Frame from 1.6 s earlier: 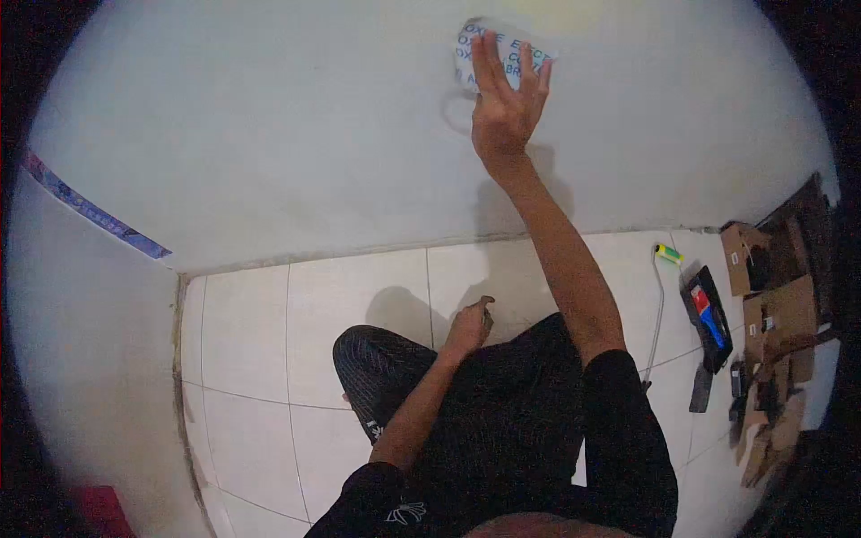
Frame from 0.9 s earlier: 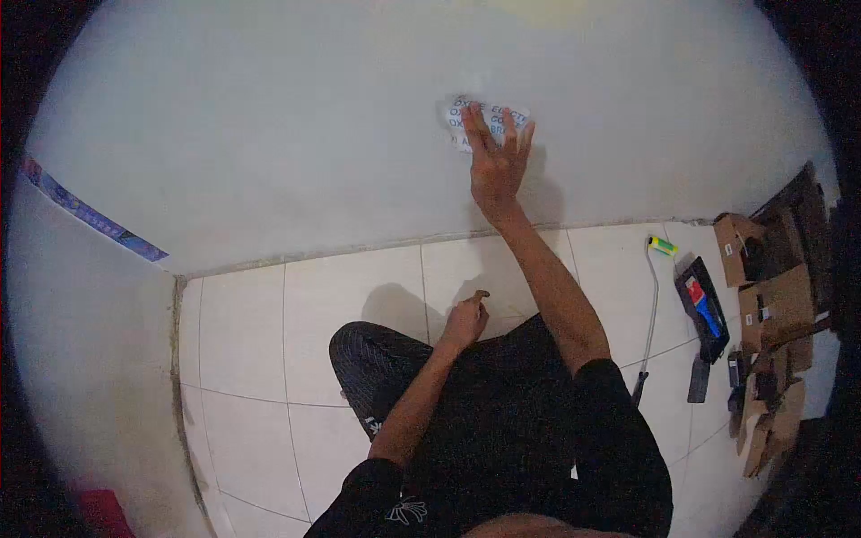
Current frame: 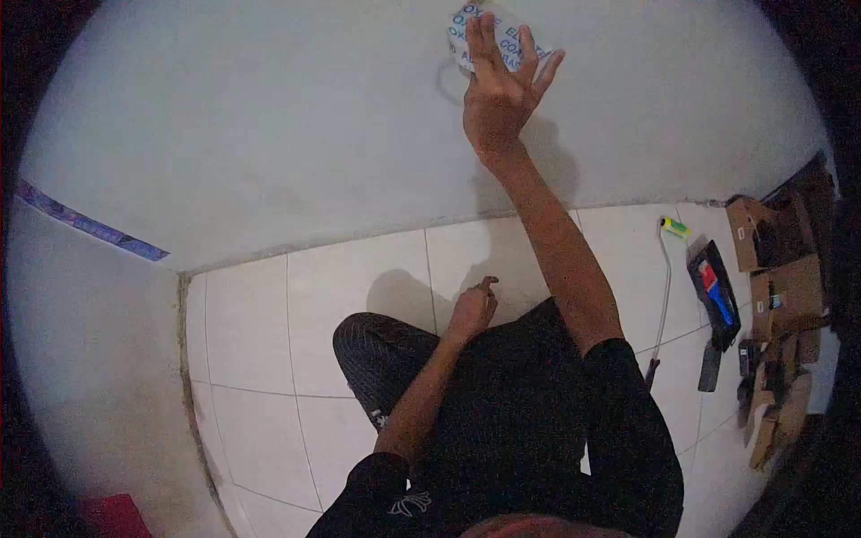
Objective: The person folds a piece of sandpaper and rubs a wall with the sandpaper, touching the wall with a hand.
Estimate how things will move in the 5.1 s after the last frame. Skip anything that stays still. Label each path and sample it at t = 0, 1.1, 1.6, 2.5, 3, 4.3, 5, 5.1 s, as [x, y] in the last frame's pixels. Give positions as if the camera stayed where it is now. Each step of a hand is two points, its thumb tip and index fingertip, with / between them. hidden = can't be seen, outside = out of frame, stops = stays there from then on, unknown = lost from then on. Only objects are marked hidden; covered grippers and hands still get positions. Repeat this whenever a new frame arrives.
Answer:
folded sandpaper with blue-printed white backing: [499, 43] [492, 100] [489, 97] [489, 98] [498, 84] [486, 117] [537, 26] [515, 35]
right hand: [480, 70]/[471, 29] [484, 115]/[467, 81] [481, 109]/[461, 79] [487, 110]/[471, 76] [495, 93]/[481, 59] [490, 128]/[466, 106] [511, 51]/[497, 13] [499, 57]/[483, 20]

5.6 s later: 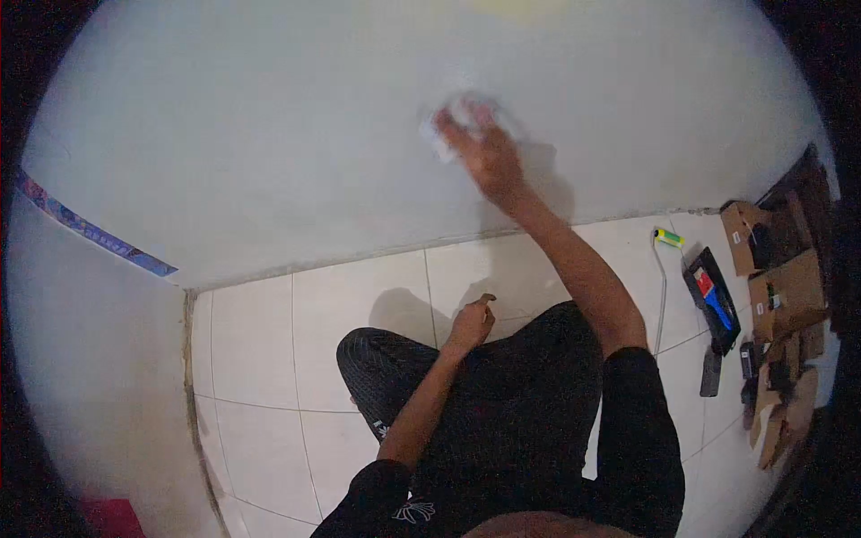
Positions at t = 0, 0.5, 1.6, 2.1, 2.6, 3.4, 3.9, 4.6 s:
folded sandpaper with blue-printed white backing: [461, 126] [461, 127] [510, 258] [512, 256] [512, 256] [514, 254] [514, 255] hidden
right hand: [461, 141]/[446, 116] [463, 146]/[448, 114] [510, 262]/[511, 257] [511, 257]/[514, 256] stops

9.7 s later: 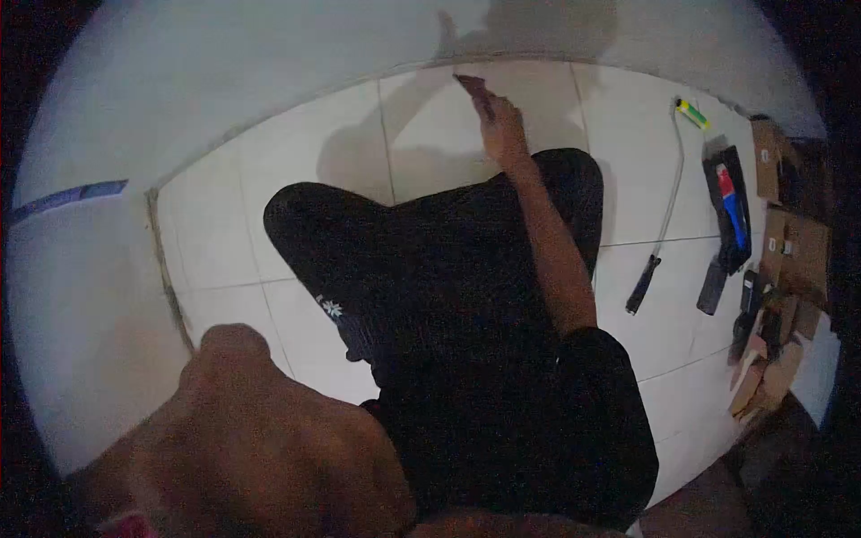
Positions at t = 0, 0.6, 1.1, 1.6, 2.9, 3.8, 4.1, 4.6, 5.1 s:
folded sandpaper with blue-printed white backing: [474, 89] [471, 87] [472, 89] [483, 87] outside hidden hidden hidden hidden
right hand: [473, 94]/[477, 91] [474, 96]/[477, 91] [472, 95]/[473, 93] [481, 88]/[480, 73] unknown

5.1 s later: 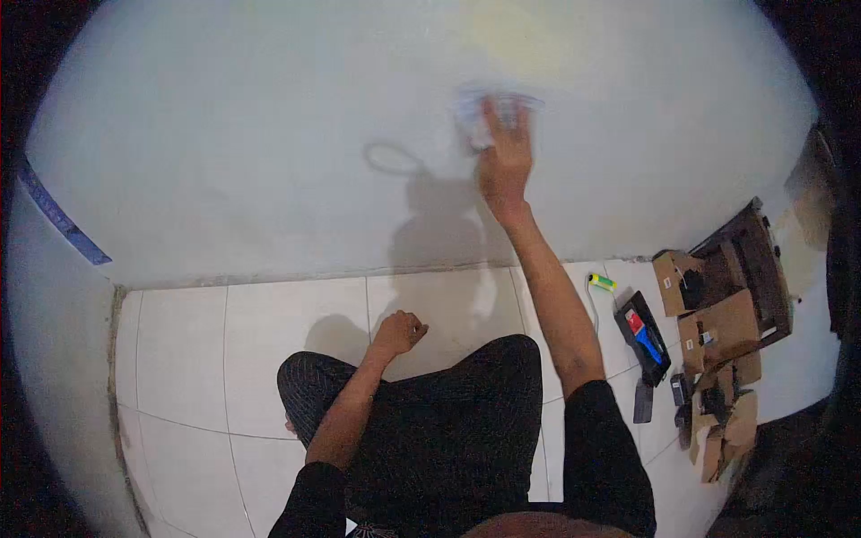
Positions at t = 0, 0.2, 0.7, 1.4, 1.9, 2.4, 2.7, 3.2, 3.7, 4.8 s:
folded sandpaper with blue-printed white backing: [495, 117] [440, 142] [433, 158] [449, 135] [484, 97] [469, 128] [460, 138] [473, 131] stops
right hand: [471, 142]/[458, 108] [477, 138]/[462, 107] [451, 168]/[428, 146] [459, 148]/[447, 123] [464, 121]/[455, 93] [451, 155]/[441, 127] [462, 148]/[455, 119] [460, 154]/[453, 125] [467, 159]/[448, 134] [456, 156]/[438, 129]

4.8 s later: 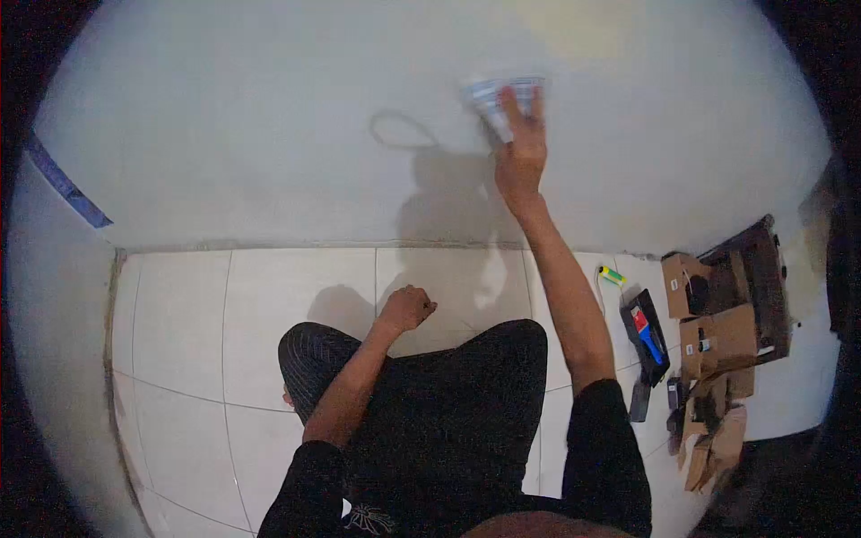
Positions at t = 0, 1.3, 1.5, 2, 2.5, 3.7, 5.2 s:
folded sandpaper with blue-printed white backing: [506, 105] [440, 138] [450, 130] [491, 113] [526, 97] [456, 124] [452, 147]
right hand: [487, 130]/[473, 101] [478, 133]/[464, 107] [488, 136]/[465, 105] [498, 128]/[491, 98] [500, 125]/[489, 95] [481, 145]/[467, 111] [478, 154]/[464, 123]

